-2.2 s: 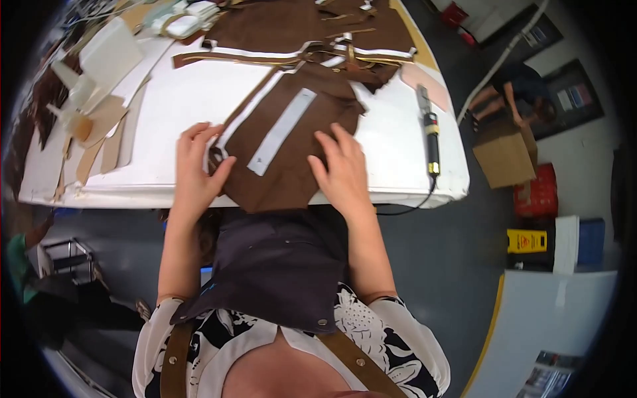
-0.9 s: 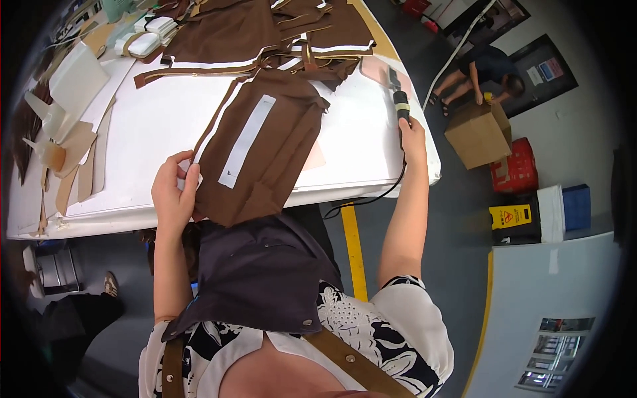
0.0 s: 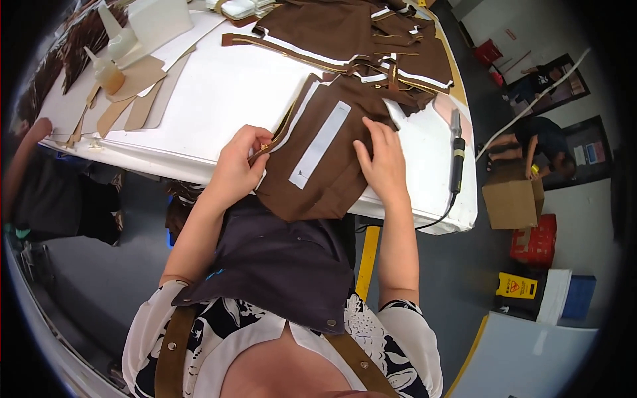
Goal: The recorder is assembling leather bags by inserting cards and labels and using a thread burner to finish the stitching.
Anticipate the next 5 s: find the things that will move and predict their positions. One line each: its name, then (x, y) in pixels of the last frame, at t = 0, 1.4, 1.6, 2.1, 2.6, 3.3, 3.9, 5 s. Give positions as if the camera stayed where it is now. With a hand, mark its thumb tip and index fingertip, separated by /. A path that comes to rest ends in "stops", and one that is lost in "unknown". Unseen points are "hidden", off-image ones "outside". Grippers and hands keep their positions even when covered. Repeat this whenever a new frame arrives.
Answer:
brown zippered bag lining: (320, 149) (315, 168) (288, 187) (299, 178) (275, 109) (276, 119) (271, 116) (251, 129)
pink card: (375, 169) (375, 169) (375, 169) (375, 169) (375, 169) (365, 164) (328, 148) (376, 143)
left hand: (263, 155)/(265, 137) (264, 170)/(268, 169) (240, 173)/(241, 174) (266, 154)/(258, 152) (326, 165)/(300, 133) (290, 136)/(281, 139) (228, 94)/(241, 87) (209, 111)/(213, 114)
right hand: (359, 143)/(367, 122) (360, 174)/(361, 168) (332, 244)/(338, 239) (263, 207)/(267, 150) (298, 146)/(313, 112) (369, 197)/(364, 166) (339, 175)/(324, 152) (301, 107)/(299, 105)

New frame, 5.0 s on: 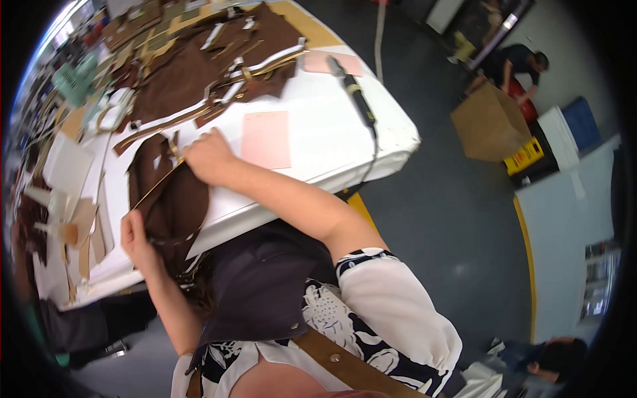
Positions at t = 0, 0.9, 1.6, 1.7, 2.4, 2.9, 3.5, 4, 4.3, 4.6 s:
brown zippered bag lining: (171, 204) (177, 231) (181, 256) (185, 249) (172, 180) (186, 181) (184, 188) stops
pink card: (266, 139) (266, 139) (266, 139) (266, 139) (266, 139) (270, 159) (221, 166) (224, 165) (220, 169) (212, 169)
left hand: (134, 214)/(139, 213) (134, 196)/(136, 193) (143, 249)/(140, 236) (137, 266)/(136, 255) (195, 193)/(185, 180) (206, 207)/(184, 177) (184, 217)/(180, 178) (189, 208)/(173, 184) (171, 210)/(167, 191) (177, 205)/(163, 197)
right hand: (194, 159)/(194, 159) (167, 200)/(169, 198) (155, 203)/(152, 199) (165, 185)/(155, 179) (219, 184)/(215, 174) (285, 197)/(277, 170) (251, 176)/(227, 168) (254, 177)/(230, 175) (248, 181)/(225, 183) (238, 179)/(216, 182)

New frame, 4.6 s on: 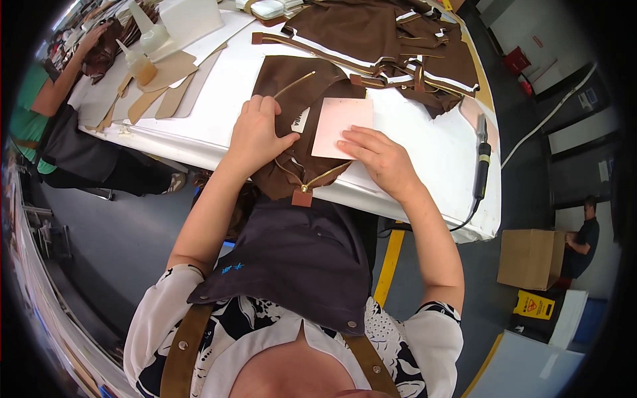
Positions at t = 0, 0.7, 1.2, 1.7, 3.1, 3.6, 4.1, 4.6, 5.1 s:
brown zippered bag lining: (302, 124) (295, 121) (306, 126) (317, 130) (327, 126) (344, 134) (341, 131) (343, 134) (349, 135)
pink card: (342, 127) (333, 118) (329, 122) (347, 126) (359, 132) (377, 144) (374, 137) (374, 130) (380, 132)
right hand: (361, 155)/(342, 142) (356, 142)/(333, 131) (346, 153)/(319, 134) (357, 135)/(375, 104) (356, 167)/(364, 131) (365, 111)/(361, 94) (361, 119)/(366, 92) (363, 148)/(367, 118) (370, 151)/(373, 122)

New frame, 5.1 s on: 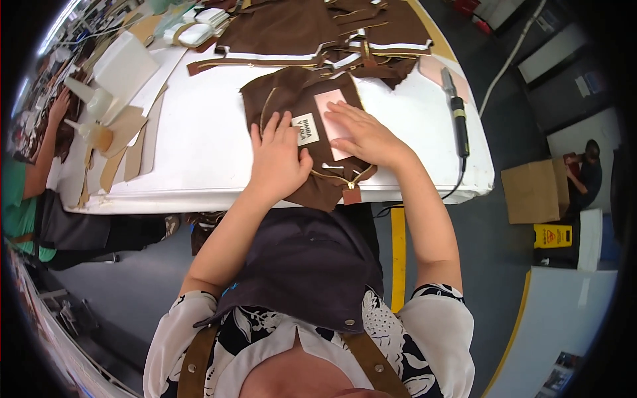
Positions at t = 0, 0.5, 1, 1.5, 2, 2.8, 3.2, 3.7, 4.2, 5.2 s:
corded heat tool (thread burner): (458, 111) (454, 108) (438, 142) (374, 189) (368, 183) (355, 161) (333, 120) (369, 177) (396, 193) (369, 185)
left hand: (299, 152)/(293, 129) (318, 160)/(306, 159) (314, 196)/(320, 174) (328, 194)/(330, 172) (328, 195)/(324, 177) (332, 188)/(310, 158) (329, 186)/(311, 156) (326, 186)/(312, 155) (313, 187)/(317, 168) (310, 185)/(317, 178)
right hand: (334, 143)/(329, 112) (452, 129)/(462, 115) (432, 182)/(437, 165) (385, 225)/(398, 203) (382, 220)/(396, 195) (372, 197)/(388, 192) (350, 152)/(365, 145) (389, 216)/(404, 209) (435, 225)/(447, 206) (382, 224)/(398, 218)

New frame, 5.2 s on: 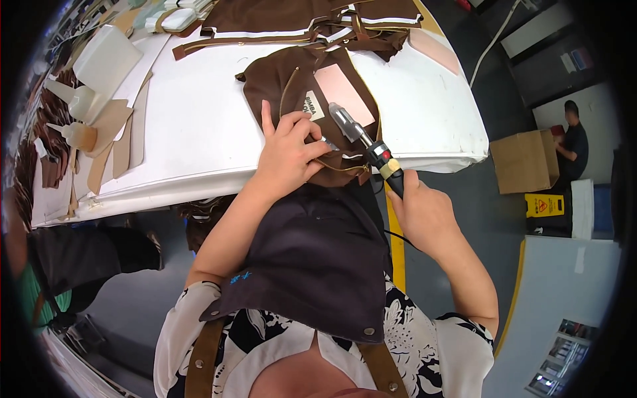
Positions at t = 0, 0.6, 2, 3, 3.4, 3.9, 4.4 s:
brown zippered bag lining: (311, 114) (312, 110) (312, 113) (305, 110) (284, 96) (163, 108) (148, 108)
brown zippered bag lining: (264, 18) (264, 18) (264, 18) (264, 18) (264, 18) (264, 18) outside
pink card: (344, 96) (344, 96) (344, 96) (347, 97) (371, 99) (362, 91) (361, 96)
corded heat tool (thread burner): (379, 155) (363, 147) (392, 174) (440, 78) stops
left hand: (315, 161)/(322, 152) (321, 166)/(318, 155) (325, 163)/(316, 145) (288, 73)/(289, 59) (248, 57)/(250, 51) (160, 62)/(159, 47) (253, 5)/(253, 4)
right hand: (391, 196)/(407, 189) (374, 184)/(390, 178) (413, 211)/(425, 203) (361, 96)/(358, 72) (353, 66)/(344, 58) (368, 68)/(373, 59) (365, 73)/(368, 64)

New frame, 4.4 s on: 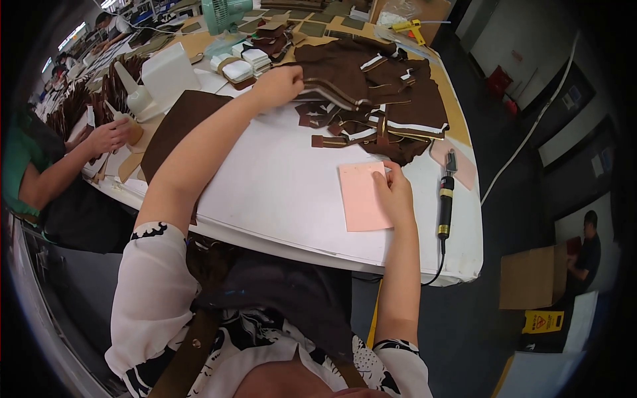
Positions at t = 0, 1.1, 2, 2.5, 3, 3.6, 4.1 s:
brown zippered bag lining: (333, 75) (281, 134) (289, 184) (291, 194) (293, 196) (290, 198) (293, 202)
pink card: (364, 196) (355, 230) (355, 230) (366, 200) (368, 202) (340, 205) (340, 189)
left hand: (297, 83)/(298, 82) (238, 97)/(239, 102) (281, 187)/(287, 183) (288, 216)/(292, 173) (307, 210)/(297, 172) (307, 221)/(299, 170) (298, 232)/(305, 166)
right hand: (375, 175)/(383, 165) (331, 193)/(341, 192) (300, 223)/(301, 205) (359, 221)/(397, 194) (362, 209)/(376, 199) (361, 204)/(365, 202) (357, 182)/(361, 185)

